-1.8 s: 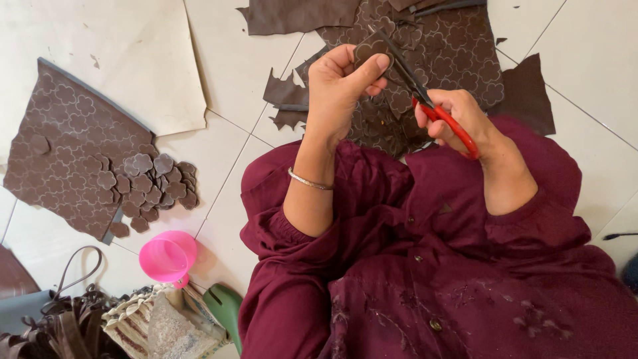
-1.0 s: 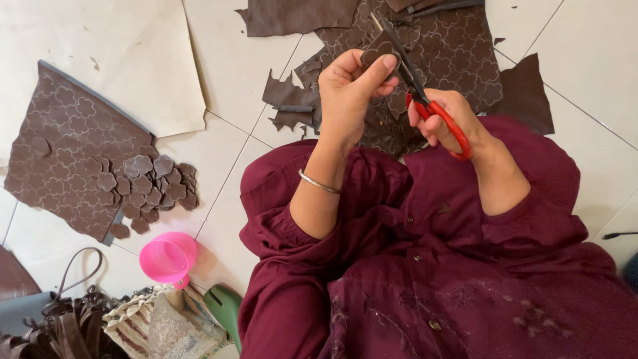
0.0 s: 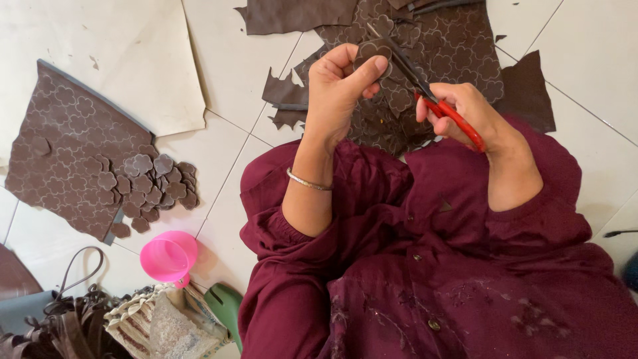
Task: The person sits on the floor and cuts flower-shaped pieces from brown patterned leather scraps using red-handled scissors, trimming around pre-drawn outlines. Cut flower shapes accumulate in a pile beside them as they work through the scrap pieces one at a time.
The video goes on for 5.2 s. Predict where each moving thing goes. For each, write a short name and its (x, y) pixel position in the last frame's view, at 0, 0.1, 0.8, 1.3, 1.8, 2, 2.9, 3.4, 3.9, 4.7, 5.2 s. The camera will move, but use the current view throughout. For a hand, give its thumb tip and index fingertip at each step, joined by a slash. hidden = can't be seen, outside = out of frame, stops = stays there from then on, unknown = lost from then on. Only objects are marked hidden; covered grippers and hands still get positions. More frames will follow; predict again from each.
red-handled scissors: (429, 95) (429, 94) (430, 95) (436, 96) (431, 97) (431, 96) (423, 96) (392, 97) (382, 86) (414, 98) (426, 99)
brown leather flower cutout: (372, 55) (372, 54) (370, 55) (369, 53) (372, 56) (372, 56) (376, 58) (349, 56) (320, 49) (369, 62) (380, 62)
left hand: (382, 59)/(373, 64) (382, 60)/(373, 64) (380, 57)/(374, 61) (378, 57)/(373, 60) (384, 61)/(375, 67) (383, 60)/(375, 66) (387, 58)/(380, 67) (357, 59)/(352, 61) (327, 45)/(324, 45) (380, 65)/(375, 69) (392, 64)/(385, 69)
right hand: (439, 125)/(428, 120) (440, 127)/(430, 120) (448, 125)/(430, 123) (448, 125)/(439, 124) (446, 128)/(436, 126) (444, 125)/(433, 125) (444, 118)/(422, 126) (389, 91)/(384, 115) (352, 103)/(370, 112) (426, 126)/(419, 128) (438, 124)/(430, 130)

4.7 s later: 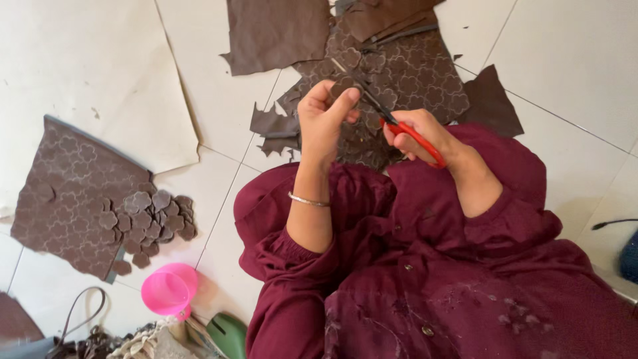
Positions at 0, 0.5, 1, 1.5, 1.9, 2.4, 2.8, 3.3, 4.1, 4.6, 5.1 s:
red-handled scissors: (387, 117) (398, 117) (400, 105) (397, 111) (395, 113) (398, 115) (400, 116) (428, 72) (463, 52) (458, 48) (410, 66)
brown leather flower cutout: (343, 90) (353, 89) (354, 89) (358, 89) (360, 91) (360, 93) (356, 94) (312, 78) hidden hidden hidden
left hand: (353, 92)/(349, 95) (363, 90)/(357, 94) (363, 92)/(357, 91) (365, 94)/(361, 94) (368, 96)/(363, 98) (366, 99)/(363, 101) (363, 100)/(360, 102) (319, 81)/(312, 66) (158, 131)/(123, 121) (361, 78)/(368, 51) (350, 74)/(344, 63)
right hand: (398, 141)/(397, 143) (410, 137)/(407, 144) (410, 124)/(397, 131) (403, 137)/(381, 126) (408, 137)/(385, 132) (418, 133)/(398, 142) (413, 134)/(409, 144) (440, 62)/(405, 96) (498, 14)/(441, 60) (466, 13)/(429, 54) (393, 70)/(380, 86)

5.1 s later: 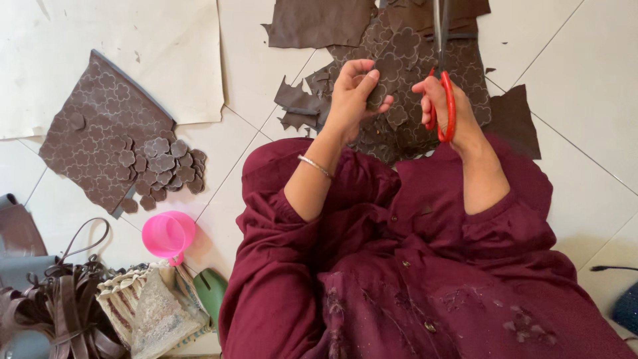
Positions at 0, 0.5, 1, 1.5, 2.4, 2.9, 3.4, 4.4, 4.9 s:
red-handled scissors: (441, 68) (404, 109) stops
brown leather scrap with flower outlines: (387, 68) (382, 58) (388, 69) (388, 71) (380, 75) (368, 83) (372, 76) (375, 80) (373, 81)
left hand: (381, 65)/(377, 55) (376, 79)/(367, 44) (384, 84)/(368, 61) (384, 87)/(371, 67) (384, 86)/(372, 69) (383, 86)/(373, 70) (386, 85)/(385, 84) (385, 91)/(385, 93) (385, 87)/(381, 94)
right hand: (424, 68)/(408, 83) (394, 128)/(389, 120) (409, 133)/(393, 128) (413, 129)/(393, 132) (416, 127)/(409, 141) (416, 122)/(419, 143) (413, 127)/(395, 125) (423, 127)/(408, 137) (418, 128)/(399, 136)

